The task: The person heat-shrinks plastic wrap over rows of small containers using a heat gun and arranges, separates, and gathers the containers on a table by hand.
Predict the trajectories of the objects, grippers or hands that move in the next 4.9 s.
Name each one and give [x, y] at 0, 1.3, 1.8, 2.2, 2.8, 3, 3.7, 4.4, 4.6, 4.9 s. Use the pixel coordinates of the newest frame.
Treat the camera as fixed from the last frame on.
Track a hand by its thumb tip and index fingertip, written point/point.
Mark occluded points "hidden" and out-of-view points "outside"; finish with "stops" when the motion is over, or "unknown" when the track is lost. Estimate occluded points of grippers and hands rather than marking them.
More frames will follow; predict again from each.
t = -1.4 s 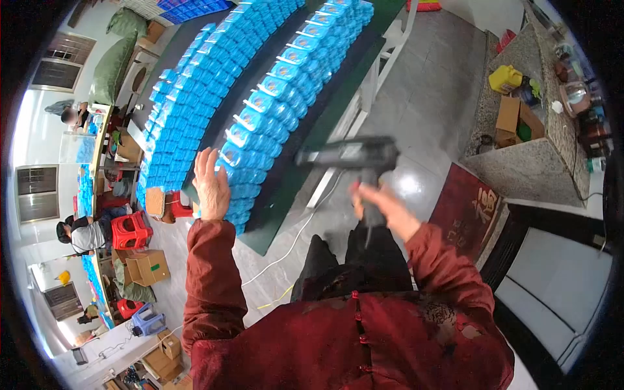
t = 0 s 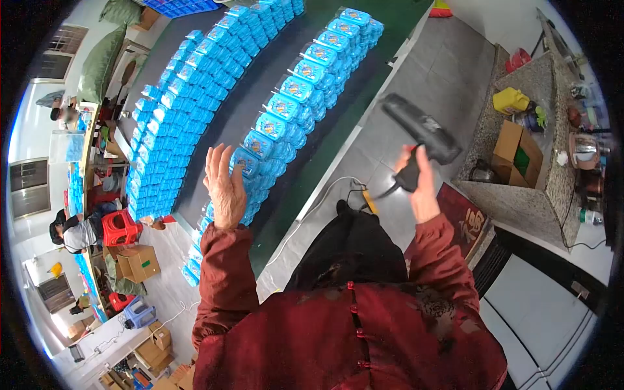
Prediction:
black corded heat gun: [424, 134] [490, 25] [479, 16] hidden outside outside outside outside outside outside
left hand: [238, 170]/[233, 150] [300, 130]/[288, 111] [301, 95]/[288, 75] [334, 36]/[326, 9] [402, 26]/[389, 13] [399, 27]/[385, 17] [395, 22]/[382, 16] [391, 18]/[378, 11] [393, 3]/outside [370, 16]/[361, 7]
right hand: [421, 149]/[405, 148] [494, 35]/[480, 32] [485, 28]/[478, 33] unknown

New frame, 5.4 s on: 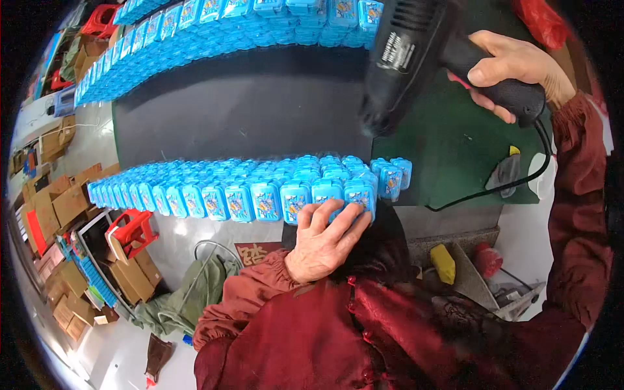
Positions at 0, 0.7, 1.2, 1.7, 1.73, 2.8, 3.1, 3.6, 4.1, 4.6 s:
black corded heat gun: [417, 54] [448, 74] [484, 78] [409, 62] [386, 59] [250, 70] [284, 62] [335, 57] [519, 139] [553, 295]
left hand: [354, 229]/[368, 216] [352, 233]/[365, 215] [344, 231]/[358, 218] [203, 221]/[203, 209] [199, 220]/[199, 208] [125, 191]/[112, 176] unknown
right hand: [476, 84]/[466, 80] [499, 94]/[506, 102] [521, 113]/[524, 116] [447, 81]/[462, 85] [427, 79]/[446, 84] [262, 85]/[287, 86] [288, 80]/[311, 78] [350, 77]/[371, 78] [540, 194]/[533, 188] [528, 333]/[529, 312]

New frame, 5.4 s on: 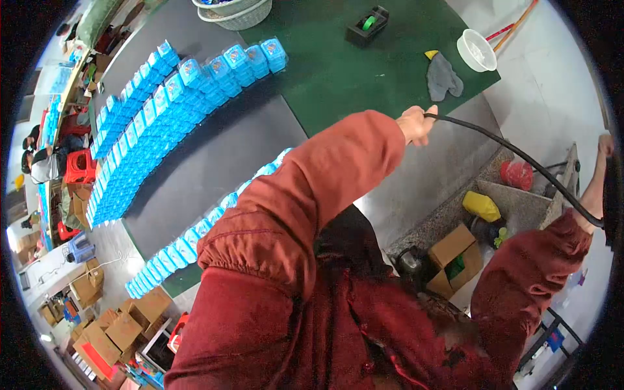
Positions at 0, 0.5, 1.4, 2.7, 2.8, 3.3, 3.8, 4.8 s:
black corded heat gun: hidden [581, 234] [603, 153] [174, 101] [188, 88] [209, 81] [172, 116] [154, 122]
left hand: [437, 113]/[426, 139] [448, 168]/[431, 191] [410, 109]/[403, 122] [222, 260]/[224, 245] [227, 254]/[230, 238] [225, 250]/[227, 234] [183, 266]/[183, 254] [158, 266]/[152, 257]

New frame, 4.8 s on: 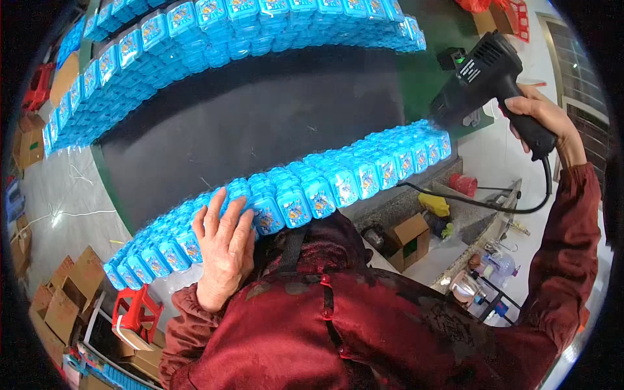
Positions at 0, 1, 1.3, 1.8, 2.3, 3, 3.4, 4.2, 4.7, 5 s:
black corded heat gun: [483, 80] [275, 85] [322, 80] [279, 75] [282, 67] [410, 56] [220, 92] [96, 182] [97, 181] [107, 159]
left hand: [252, 229]/[254, 211] [199, 242]/[191, 227] [164, 256]/[149, 240] [129, 276]/[103, 270] [127, 272]/[104, 267] [129, 279]/[108, 275] [122, 281]/[98, 274] [121, 278]/[106, 259] [119, 279]/[115, 262] [120, 280]/[119, 263]
right hand: [510, 105]/[512, 110] [296, 97]/[311, 100] [337, 99]/[351, 100] [289, 94]/[307, 93] [305, 79]/[322, 85] [451, 79]/[447, 77] [234, 134]/[275, 118] [95, 192]/[107, 192] [97, 193]/[110, 194] [108, 177]/[121, 177]

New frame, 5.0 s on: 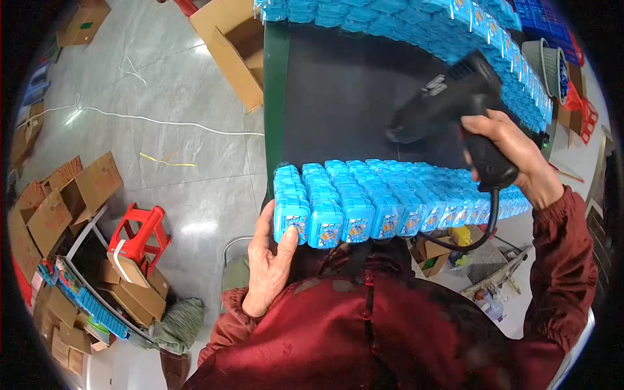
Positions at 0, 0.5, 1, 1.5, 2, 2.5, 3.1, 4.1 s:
black corded heat gun: [453, 97] [424, 86] [362, 73] [496, 89] [467, 123] [499, 143] [561, 196] [562, 224]
left hand: [298, 233]/[279, 203] [296, 232]/[276, 205] [296, 231]/[271, 205] [296, 232]/[259, 203] [287, 229]/[253, 198] [289, 231]/[249, 202] [311, 251]/[293, 240] [242, 230]/[221, 212]
right hand: [463, 123]/[460, 131] [462, 130]/[454, 135] [410, 113]/[404, 114] [530, 151]/[518, 149] [505, 190]/[485, 171] [525, 207]/[505, 185] [568, 222]/[564, 210] [560, 240]/[554, 244]

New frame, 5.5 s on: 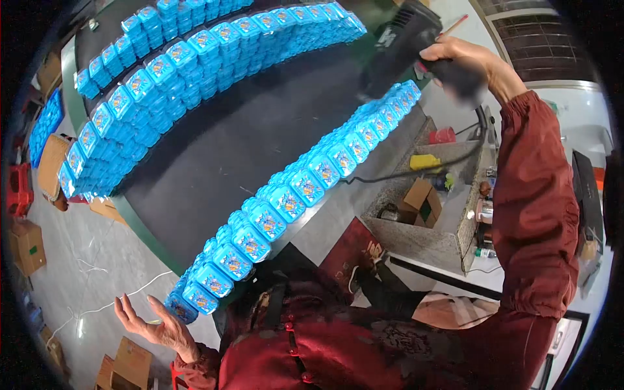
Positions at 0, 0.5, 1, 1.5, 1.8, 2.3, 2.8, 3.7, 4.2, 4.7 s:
black corded heat gun: [403, 47] [371, 86] [318, 142] [412, 100] [364, 153] [194, 239] [184, 315] [381, 292] [329, 311] [301, 346]
right hand: [424, 54]/[429, 65] [421, 98]/[422, 119] [370, 174]/[383, 190] [419, 121]/[424, 137] [417, 181]/[414, 195] [225, 316]/[268, 317] outside/[259, 375] [372, 319]/[365, 304] [331, 340]/[327, 323] [307, 369]/[298, 356]

